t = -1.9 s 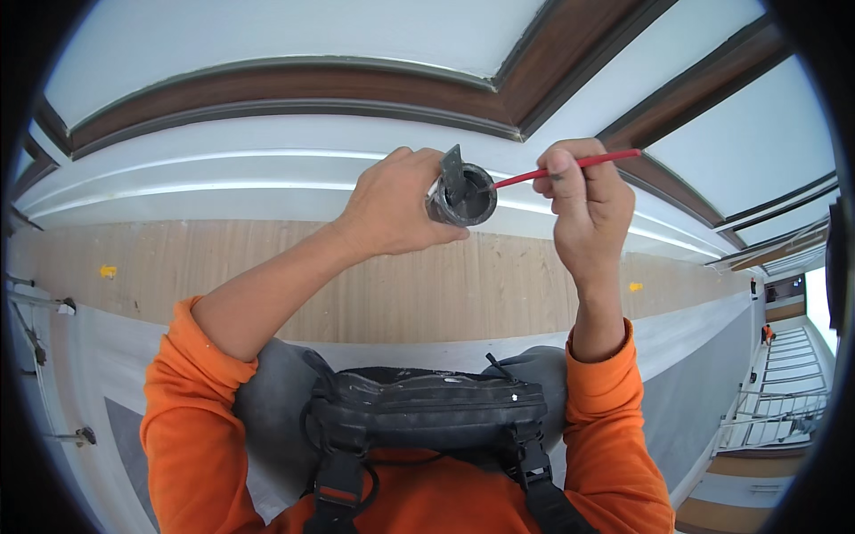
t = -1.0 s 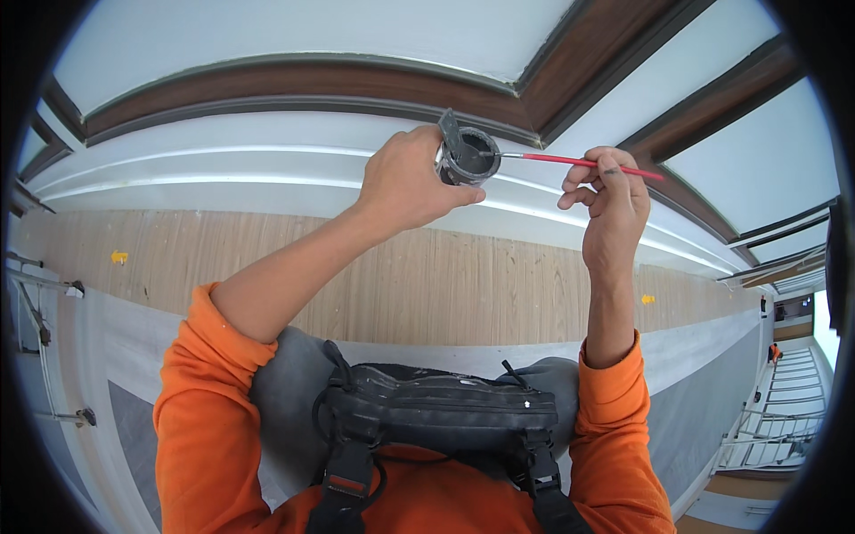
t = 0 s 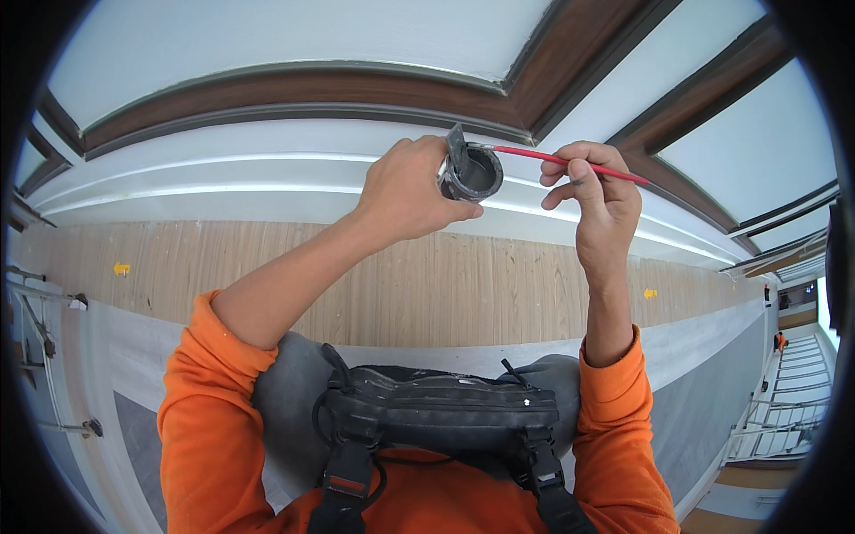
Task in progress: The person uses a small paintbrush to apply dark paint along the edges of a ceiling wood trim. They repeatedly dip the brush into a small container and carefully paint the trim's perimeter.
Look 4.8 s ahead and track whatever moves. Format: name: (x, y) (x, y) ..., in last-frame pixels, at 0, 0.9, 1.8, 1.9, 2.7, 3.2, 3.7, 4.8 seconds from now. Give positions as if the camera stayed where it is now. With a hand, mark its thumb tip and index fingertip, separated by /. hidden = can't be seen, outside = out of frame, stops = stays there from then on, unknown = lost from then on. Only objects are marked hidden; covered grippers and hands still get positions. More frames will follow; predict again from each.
red-handled paintbrush: (564, 162) (579, 140) (573, 142) (576, 142) (564, 143) (577, 142) (592, 135) (585, 118)
small container of dark paint with stirrer: (472, 174) (469, 161) (467, 165) (466, 165) (466, 167) (459, 171) (453, 173) (432, 168)
left hand: (469, 213)/(443, 168) (475, 202)/(450, 167) (473, 205)/(448, 164) (473, 205)/(448, 164) (474, 210)/(446, 168) (467, 208)/(440, 169) (466, 210)/(441, 172) (442, 201)/(421, 159)
right hand: (574, 158)/(559, 150) (592, 147)/(584, 132) (578, 152)/(575, 138) (581, 152)/(578, 139) (557, 152)/(557, 138) (579, 143)/(575, 130) (591, 132)/(584, 119) (586, 115)/(576, 108)

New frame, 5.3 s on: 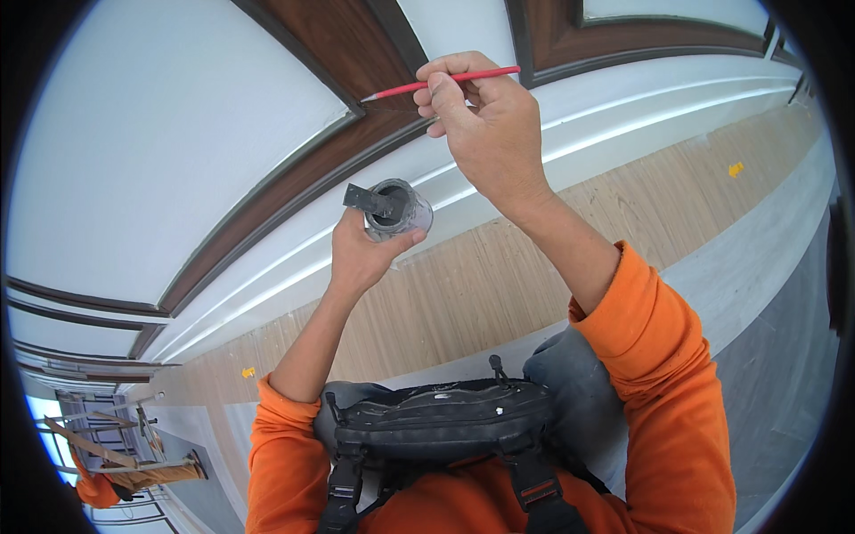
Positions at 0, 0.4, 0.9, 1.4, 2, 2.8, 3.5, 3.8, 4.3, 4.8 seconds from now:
red-handled paintbrush: (438, 83) (437, 85) (432, 86) (442, 86) (442, 80) (416, 89) (425, 112) (415, 114) (403, 123) (388, 126)
small container of dark paint with stirrer: (398, 210) (396, 211) (398, 209) (396, 209) (397, 207) (404, 206) (423, 206) stops
left hand: (418, 234)/(387, 207) (418, 235)/(387, 208) (419, 236)/(389, 207) (420, 237)/(388, 202) (422, 237)/(390, 198) (430, 239)/(395, 207) (439, 246)/(404, 210) (439, 245)/(404, 207) (440, 246)/(407, 207) (437, 250)/(406, 199)
right hand: (431, 81)/(424, 80) (430, 81)/(421, 84) (428, 84)/(418, 84) (436, 83)/(427, 83) (440, 77)/(427, 77) (424, 88)/(415, 81) (427, 120)/(415, 116) (422, 125)/(407, 121) (413, 130)/(388, 127) (398, 127)/(369, 125)

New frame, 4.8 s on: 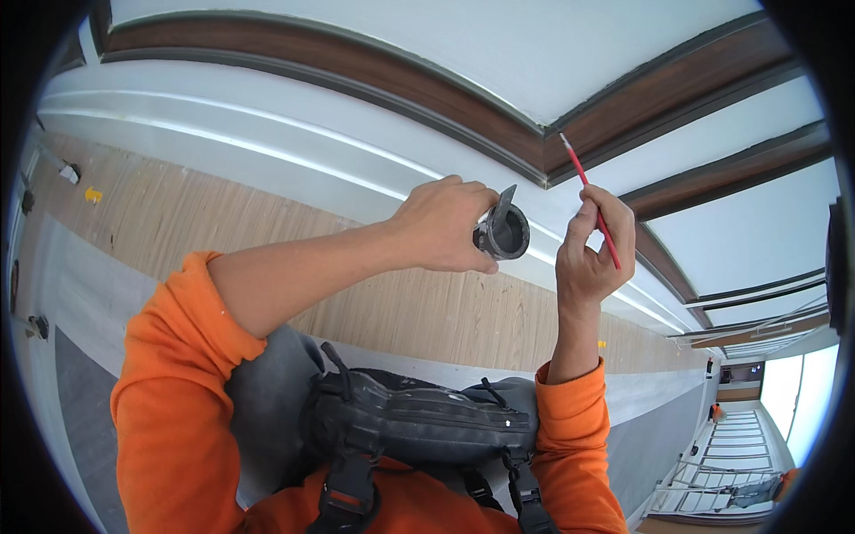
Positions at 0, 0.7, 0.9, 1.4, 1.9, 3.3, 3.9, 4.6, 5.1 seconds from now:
red-handled paintbrush: (592, 199) (568, 76) (562, 81) (567, 82) (563, 84) (572, 97) (607, 241) (579, 250) (578, 230)
small container of dark paint with stirrer: (502, 232) (522, 246) (526, 243) (528, 245) (528, 246) (522, 248) (492, 238) (488, 247) (484, 219)
left hand: (485, 269)/(484, 210) (500, 280)/(506, 223) (501, 278)/(509, 221) (502, 279)/(510, 222) (502, 281)/(509, 224) (500, 285)/(503, 224) (479, 272)/(474, 219) (474, 277)/(475, 228) (479, 256)/(467, 215)
right hand: (587, 201)/(591, 188) (560, 66)/(565, 71) (551, 71)/(556, 75) (557, 72)/(563, 74) (555, 75)/(566, 83) (566, 87)/(570, 90) (633, 235)/(616, 235) (578, 241)/(566, 243) (607, 234)/(589, 229)

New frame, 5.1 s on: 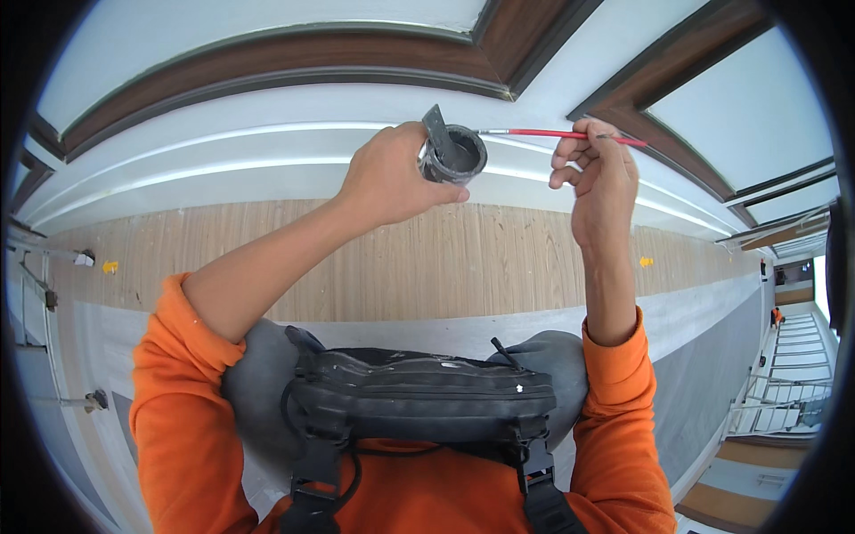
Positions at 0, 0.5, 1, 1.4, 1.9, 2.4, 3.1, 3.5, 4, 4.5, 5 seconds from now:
red-handled paintbrush: (561, 133) (591, 131) (572, 130) (563, 131) (567, 129) (551, 132) (542, 135) (558, 133) (550, 134) (574, 123) (557, 132)
small container of dark paint with stirrer: (453, 155) (466, 147) (466, 153) (467, 155) (470, 157) stops
left hand: (459, 196)/(435, 156) (478, 190)/(449, 150) (471, 196)/(445, 153) (473, 200)/(445, 150) (473, 202)/(445, 155) (476, 206)/(446, 155) (472, 201)/(450, 152) (470, 201)/(447, 155) (472, 200)/(451, 152) (470, 203)/(446, 155) (477, 206)/(448, 155)
right hand: (598, 130)/(574, 129) (603, 135)/(591, 124) (572, 132)/(565, 124) (558, 134)/(554, 123) (562, 130)/(560, 121) (548, 136)/(544, 126) (540, 141)/(532, 127) (552, 137)/(546, 123) (546, 137)/(542, 126) (564, 130)/(559, 117) (554, 134)/(549, 122)

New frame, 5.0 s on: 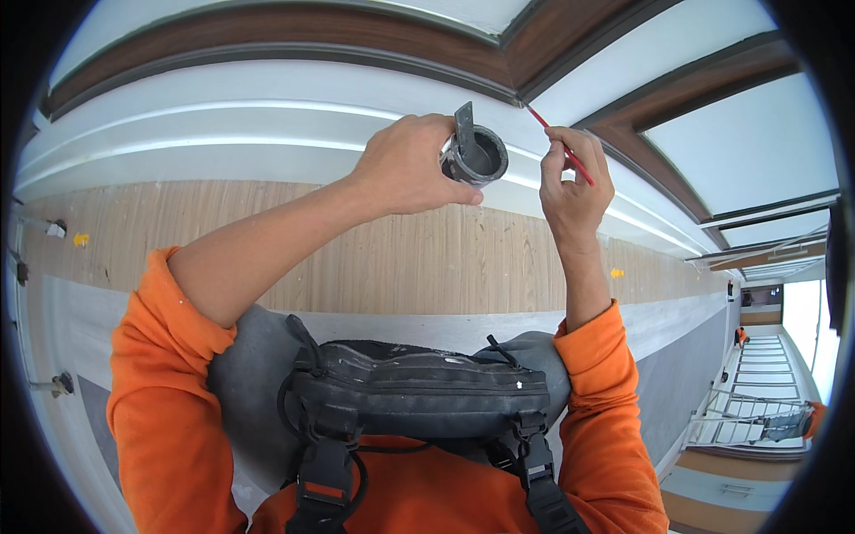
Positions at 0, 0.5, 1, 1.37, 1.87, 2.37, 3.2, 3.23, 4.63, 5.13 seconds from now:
red-handled paintbrush: (558, 142) (576, 171) (581, 169) (550, 145) (579, 141) (567, 143) (567, 140) (571, 140) (536, 134) (521, 133)
small container of dark paint with stirrer: (474, 156) (472, 176) (468, 175) (463, 151) (464, 154) (465, 157) (464, 161) stops
left hand: (474, 204)/(448, 151) (460, 213)/(452, 159) (458, 212)/(445, 158) (468, 194)/(444, 151) (466, 195)/(443, 153) (466, 199)/(445, 154) (464, 203)/(444, 155) stops
right hand: (555, 143)/(553, 131) (589, 155)/(568, 164) (596, 153)/(575, 158) (590, 157)/(578, 150) (592, 143)/(577, 132) (564, 142)/(560, 133) (568, 137)/(562, 131) (570, 137)/(563, 130) (527, 135)/(525, 123) (515, 137)/(512, 125)

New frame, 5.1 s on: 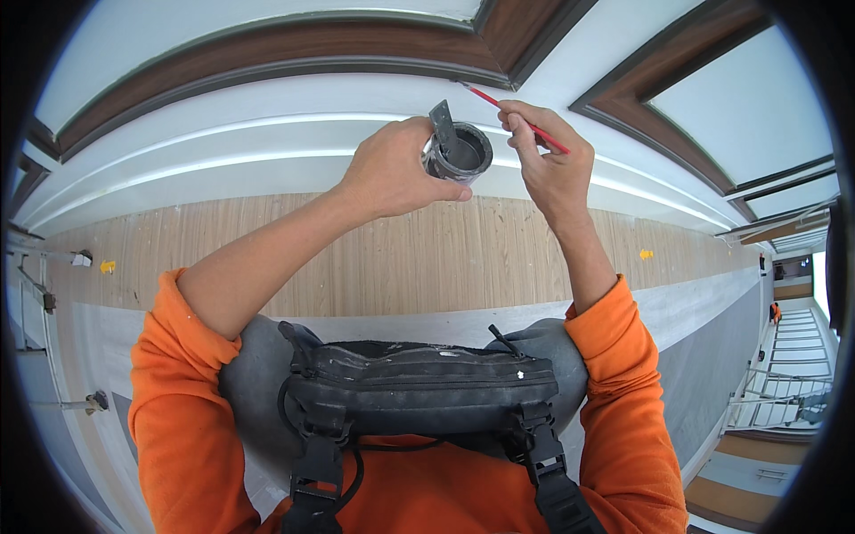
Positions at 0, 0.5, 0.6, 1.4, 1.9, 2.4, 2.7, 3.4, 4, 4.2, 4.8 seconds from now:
red-handled paintbrush: (514, 115) (522, 115) (524, 115) (557, 143) (559, 131) (582, 124) (578, 118) (574, 115) (567, 108) (535, 102) (577, 117)
left hand: (462, 197)/(434, 151) (462, 197)/(436, 151) (463, 196)/(436, 150) (462, 204)/(444, 150) (459, 195)/(437, 147) (474, 180)/(449, 145) (472, 186)/(447, 149) (468, 188)/(444, 146) stops
right hand: (509, 121)/(504, 108) (515, 120)/(510, 107) (517, 120)/(513, 107) (557, 116)/(535, 137) (597, 110)/(565, 118) (613, 136)/(594, 128) (589, 116)/(575, 109) (573, 109)/(564, 108) (561, 103)/(553, 100) (536, 98)/(525, 91) (576, 110)/(568, 108)

